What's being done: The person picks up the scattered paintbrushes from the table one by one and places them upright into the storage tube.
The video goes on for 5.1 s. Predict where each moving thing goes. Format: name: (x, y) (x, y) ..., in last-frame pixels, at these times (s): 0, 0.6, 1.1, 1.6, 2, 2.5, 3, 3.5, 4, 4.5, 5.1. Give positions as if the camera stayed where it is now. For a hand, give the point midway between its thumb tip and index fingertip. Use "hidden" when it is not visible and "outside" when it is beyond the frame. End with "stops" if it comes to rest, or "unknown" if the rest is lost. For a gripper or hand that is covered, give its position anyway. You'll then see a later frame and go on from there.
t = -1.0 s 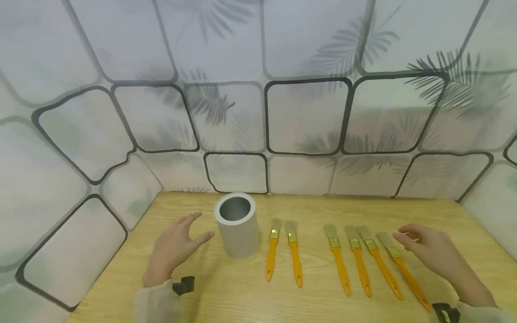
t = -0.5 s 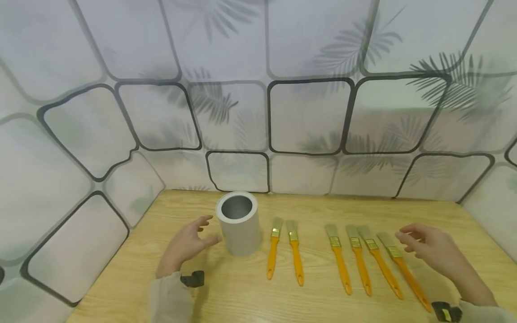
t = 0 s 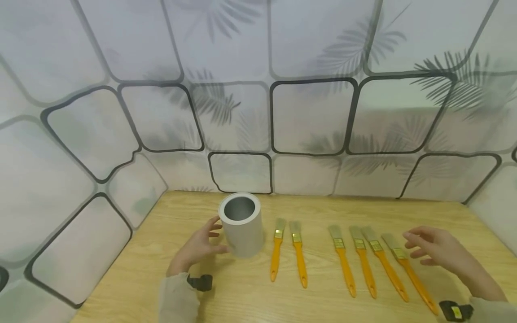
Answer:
orange-handled paintbrush: (408, 270) (408, 270) (408, 270) (408, 271) (408, 272) (409, 272) (411, 267) (407, 252) (389, 233) (383, 221) (365, 212)
right hand: (405, 233) (412, 244) (407, 249) unknown

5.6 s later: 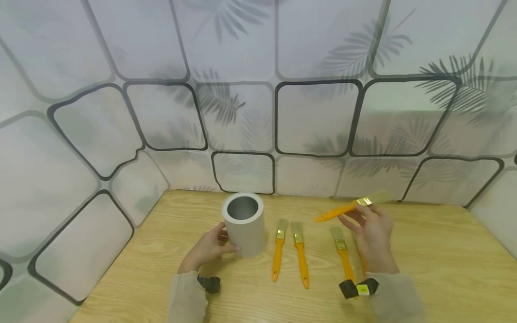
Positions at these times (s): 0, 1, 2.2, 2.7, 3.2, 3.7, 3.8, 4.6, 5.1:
orange-handled paintbrush: (352, 206) (311, 196) (277, 195) (262, 200) (249, 211) stops
right hand: (358, 205) (316, 194) (282, 193) (268, 199) (274, 202) (308, 207) (313, 208) (346, 216) (371, 222)

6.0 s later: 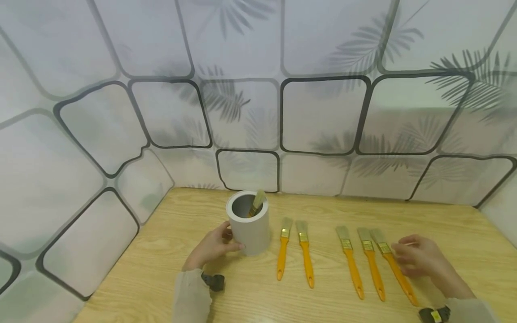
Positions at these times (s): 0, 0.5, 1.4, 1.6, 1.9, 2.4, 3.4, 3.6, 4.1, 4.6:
orange-handled paintbrush: (393, 264) (393, 263) (392, 262) (392, 255) (387, 248) (375, 237) (346, 217) (338, 215) (323, 211) (306, 206)

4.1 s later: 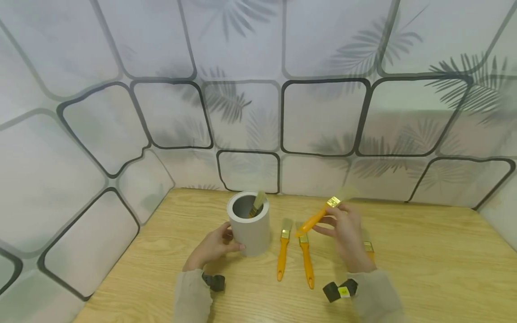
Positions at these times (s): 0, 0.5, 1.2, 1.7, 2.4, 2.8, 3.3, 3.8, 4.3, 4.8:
orange-handled paintbrush: (323, 212) (306, 207) (290, 197) (278, 196) (253, 206) (242, 211) stops
right hand: (328, 209) (312, 204) (296, 194) (282, 196) (256, 207) (274, 202) (305, 210) (322, 215) (335, 219) (353, 223)

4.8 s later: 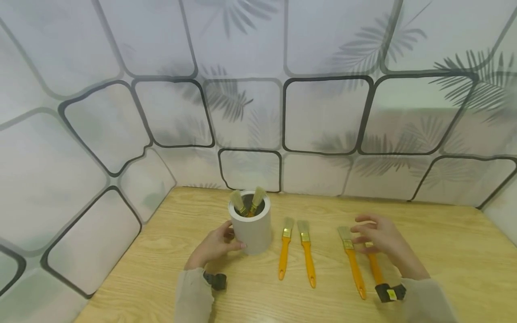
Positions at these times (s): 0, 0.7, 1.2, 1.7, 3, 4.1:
orange-handled paintbrush: (374, 264) (374, 264) (372, 261) (372, 263) (371, 249) (355, 229)
right hand: (355, 222) (379, 236) (373, 249) (371, 253) (373, 240) (361, 221)

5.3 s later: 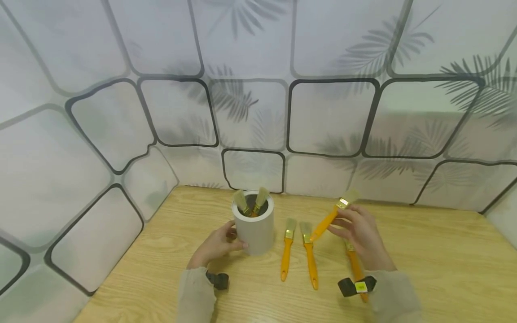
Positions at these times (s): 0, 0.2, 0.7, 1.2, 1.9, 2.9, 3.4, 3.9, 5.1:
orange-handled paintbrush: (334, 214) (328, 212) (316, 206) (304, 201) (286, 196) (259, 210) stops
right hand: (339, 210) (335, 208) (322, 203) (312, 199) (294, 194) (285, 202) (305, 207) (318, 216) (350, 227)

